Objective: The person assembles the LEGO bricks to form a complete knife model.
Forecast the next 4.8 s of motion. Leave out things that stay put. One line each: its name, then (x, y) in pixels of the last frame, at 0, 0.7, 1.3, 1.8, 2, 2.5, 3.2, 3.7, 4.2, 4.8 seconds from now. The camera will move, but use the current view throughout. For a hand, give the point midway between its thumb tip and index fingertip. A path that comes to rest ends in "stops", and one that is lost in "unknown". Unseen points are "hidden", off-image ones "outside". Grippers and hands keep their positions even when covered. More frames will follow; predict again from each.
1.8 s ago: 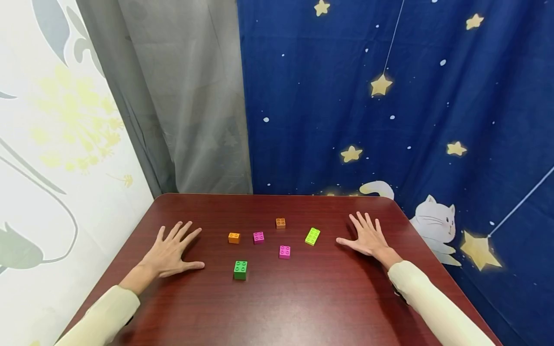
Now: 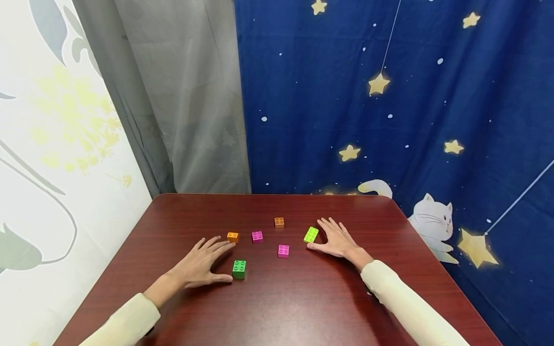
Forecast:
left hand: (228, 263) (233, 266) (235, 269) stops

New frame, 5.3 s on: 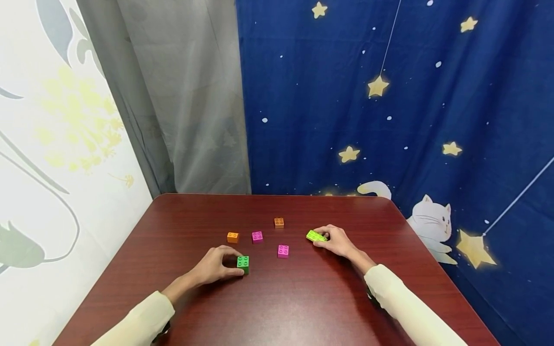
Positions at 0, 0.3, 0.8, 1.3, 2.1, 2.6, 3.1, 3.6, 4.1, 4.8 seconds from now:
lime green long LEGO brick: (316, 237) (313, 236) (301, 236) (284, 236) (261, 247) (250, 255) (245, 259) stops
right hand: (310, 238) (306, 237) (294, 236) (277, 237) (253, 249) (243, 256) (237, 261) stops

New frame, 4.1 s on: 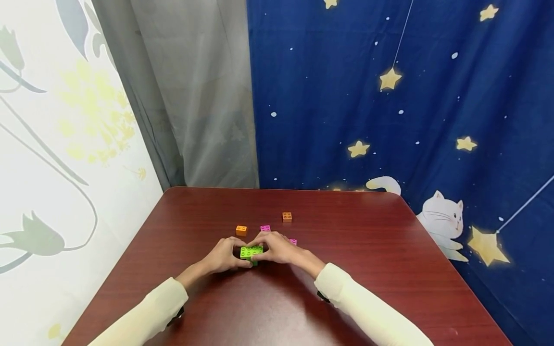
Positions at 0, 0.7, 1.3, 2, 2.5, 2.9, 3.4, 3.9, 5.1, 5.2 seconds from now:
right hand: (243, 254) (243, 254) (243, 250) (245, 248) (247, 250) (258, 248) (272, 242) (283, 243) stops

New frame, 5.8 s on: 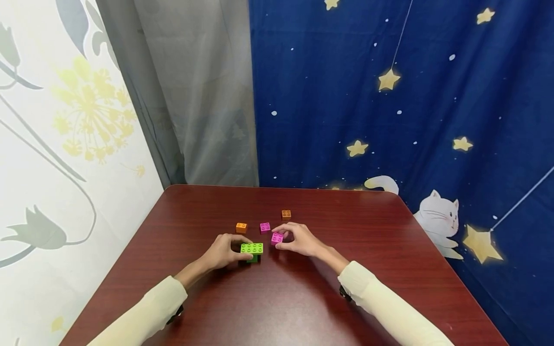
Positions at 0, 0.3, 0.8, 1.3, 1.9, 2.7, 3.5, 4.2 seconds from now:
pink square LEGO brick: (277, 238) (271, 237) (260, 239) (254, 243) stops
right hand: (269, 240) (264, 239) (253, 242) (247, 245) stops

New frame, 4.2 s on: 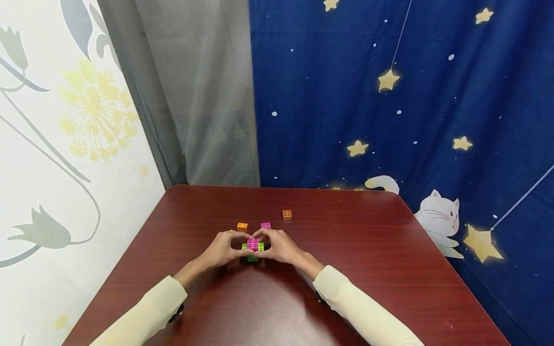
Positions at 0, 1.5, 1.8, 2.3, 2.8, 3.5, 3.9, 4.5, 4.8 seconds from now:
right hand: (247, 247) (273, 227) (278, 224) (282, 217) (285, 212) (283, 213) (283, 216) (280, 221) (279, 223)

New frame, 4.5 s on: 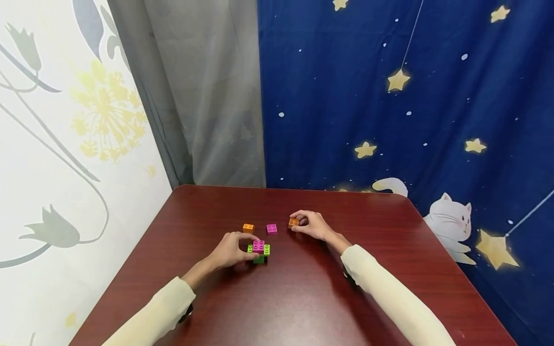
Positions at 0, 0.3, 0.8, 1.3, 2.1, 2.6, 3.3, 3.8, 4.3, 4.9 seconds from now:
brownish-orange square LEGO brick: (293, 223) (292, 224) (287, 227) (273, 232) (260, 241) stops
right hand: (286, 223) (285, 225) (279, 228) (265, 235) (253, 244) (252, 245) (251, 246) (252, 246) (254, 243) (258, 241)

